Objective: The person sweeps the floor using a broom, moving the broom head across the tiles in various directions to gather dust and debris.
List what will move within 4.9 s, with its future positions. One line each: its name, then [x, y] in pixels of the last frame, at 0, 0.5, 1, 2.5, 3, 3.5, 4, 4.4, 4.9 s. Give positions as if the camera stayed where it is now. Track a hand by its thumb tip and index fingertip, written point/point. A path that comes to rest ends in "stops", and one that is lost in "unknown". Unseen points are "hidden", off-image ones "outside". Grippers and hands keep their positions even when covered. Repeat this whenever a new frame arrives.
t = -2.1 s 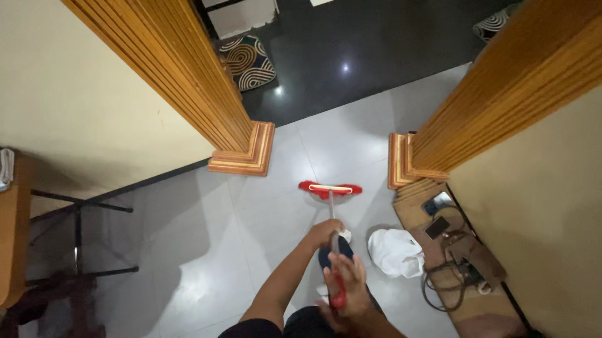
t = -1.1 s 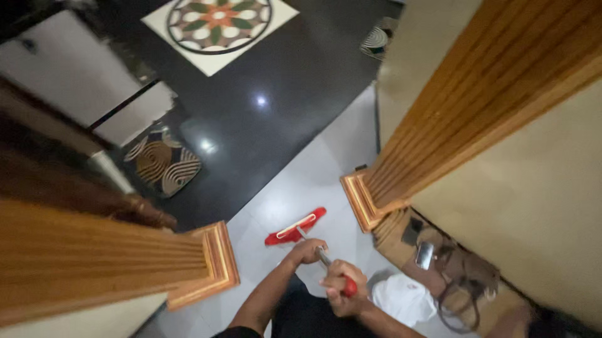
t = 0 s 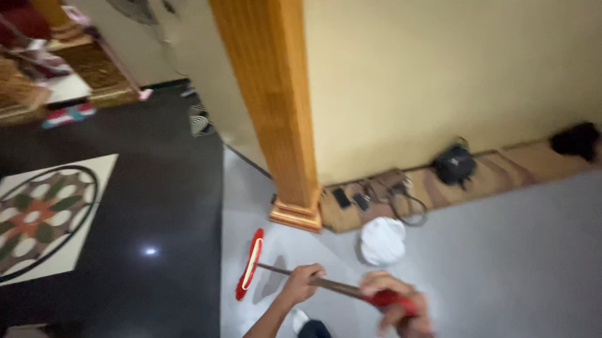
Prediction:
red broom with long handle: [303, 277] outside outside outside [548, 308] [586, 321] outside outside outside
left hand: [322, 276]/[321, 276] outside outside outside [526, 308]/[532, 304] [573, 331]/[575, 330] outside outside outside
right hand: [434, 327]/[386, 329] outside outside outside outside outside outside outside outside

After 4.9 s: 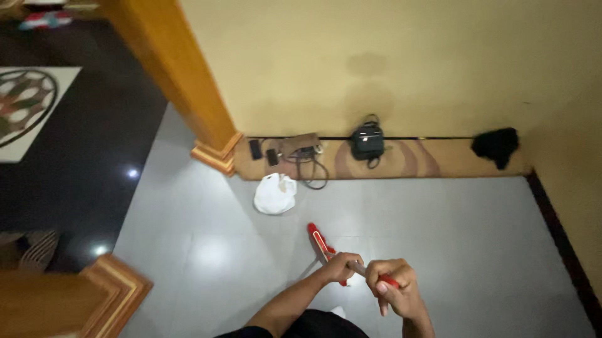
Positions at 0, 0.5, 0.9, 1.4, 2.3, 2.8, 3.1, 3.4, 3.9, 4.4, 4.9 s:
red broom with long handle: [346, 264] [284, 253] [292, 256] [471, 286] [416, 168] [428, 141] [445, 156] [464, 172] [417, 193] [283, 215] [222, 213]
left hand: [354, 268]/[362, 267] [306, 255]/[309, 257] [309, 259]/[309, 260] [474, 314]/[478, 316] [418, 193]/[421, 195] [429, 153]/[431, 152] [447, 171]/[443, 170] [459, 188]/[458, 190] [415, 198]/[414, 198] [300, 215]/[297, 213] [243, 206]/[243, 207]
right hand: [381, 282]/[390, 301] [324, 244]/[330, 270] [375, 251]/[364, 272] outside [391, 170]/[409, 180] [402, 152]/[422, 156] [437, 172]/[457, 175] [488, 195]/[505, 194] [523, 164]/[520, 187] [323, 233]/[313, 225] [241, 232]/[222, 218]

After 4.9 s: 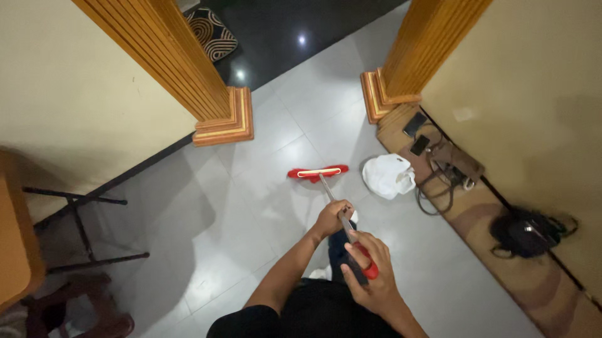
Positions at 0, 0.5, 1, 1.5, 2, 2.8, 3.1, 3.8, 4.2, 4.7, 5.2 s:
red broom with long handle: [339, 210] [346, 141] [341, 92] [312, 40] [313, 35] [250, 236] [255, 267] [344, 229] [356, 275] [370, 274] [370, 288]
left hand: [352, 210]/[350, 210] [356, 154]/[353, 155] [350, 113]/[351, 113] [322, 73]/[327, 71] [322, 65]/[321, 67] [229, 254]/[238, 250] [239, 280]/[242, 276] [335, 249]/[332, 245] [353, 279]/[348, 280] [368, 286]/[361, 284] [381, 301]/[383, 302]
right hand: [344, 266]/[348, 244] [357, 172]/[359, 148] [350, 108]/[353, 83] [325, 15]/[327, 12] [307, 16]/[305, 8] [141, 308]/[142, 323] [172, 301]/[162, 320] [357, 230]/[379, 259] [369, 282]/outside [363, 272]/[401, 300] outside

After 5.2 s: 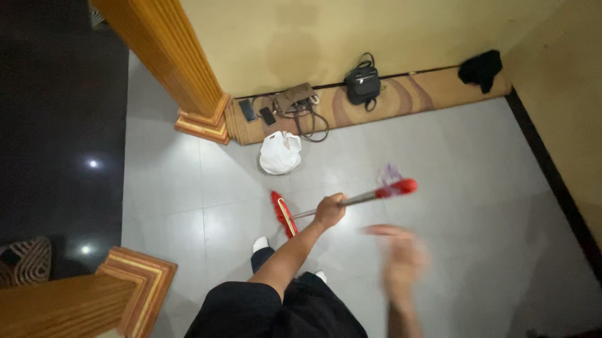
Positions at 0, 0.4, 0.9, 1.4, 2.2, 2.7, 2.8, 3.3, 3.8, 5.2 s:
red broom with long handle: [331, 207] [316, 198] [226, 190] [178, 175] [190, 138] [187, 149] [175, 151] [126, 184] [124, 189] [360, 220]
left hand: [344, 203]/[346, 202] [341, 199]/[340, 198] [263, 191]/[263, 190] [222, 172]/[220, 176] [216, 137]/[215, 139] [213, 147]/[210, 149] [204, 151]/[202, 155] [174, 179]/[176, 183] [169, 194]/[168, 195] [359, 230]/[362, 232]
right hand: [395, 236]/[380, 234] [380, 167]/[382, 196] [255, 155]/[269, 175] [170, 134]/[186, 145] [193, 88]/[199, 89] [216, 112]/[210, 109] [195, 121]/[178, 114] [118, 197]/[132, 178] [108, 218]/[130, 208] [321, 247]/[326, 259]

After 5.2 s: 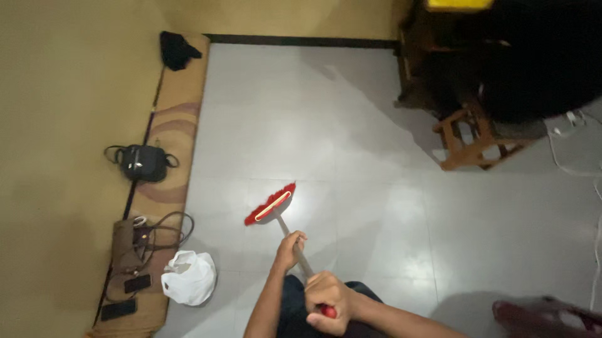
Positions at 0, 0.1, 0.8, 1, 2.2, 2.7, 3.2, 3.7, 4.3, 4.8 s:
red broom with long handle: [294, 247] [276, 242] [196, 215] [189, 193] [207, 136] [239, 230] outside outside outside outside
left hand: [301, 240]/[304, 238] [285, 240]/[289, 237] [222, 217]/[223, 214] [217, 200]/[217, 196] [226, 148]/[225, 145] [247, 216]/[245, 214] [271, 315]/[269, 316] [241, 320]/[239, 323] [201, 309]/[198, 314] outside
right hand: [313, 319]/[323, 313] [284, 310]/[296, 306] [174, 265]/[194, 259] [173, 222]/[190, 218] [214, 126]/[219, 122] [247, 227]/[256, 212] outside [287, 319]/[280, 303] [192, 292]/[190, 277] outside

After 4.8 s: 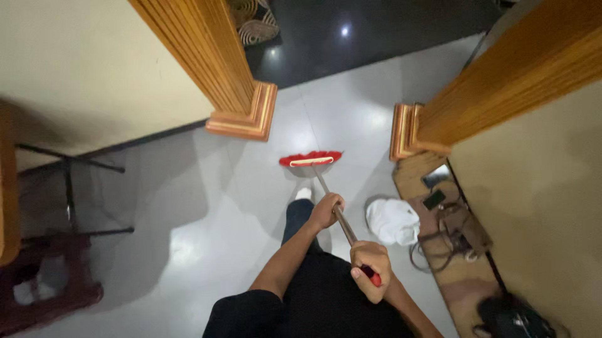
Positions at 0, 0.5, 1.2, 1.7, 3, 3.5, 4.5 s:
red broom with long handle: [334, 206] [315, 127] [313, 81] [342, 105] [324, 114] [316, 59] outside
left hand: [341, 207]/[341, 205] [327, 139]/[326, 138] [323, 99]/[320, 98] [346, 134]/[345, 135] [327, 139]/[324, 136] [322, 93]/[318, 91] [341, 33]/[337, 33]
right hand: [353, 269]/[363, 273] [320, 153]/[332, 155] [309, 94]/[322, 97] [333, 102]/[343, 115] [281, 126]/[291, 141] [278, 37]/[285, 44] outside

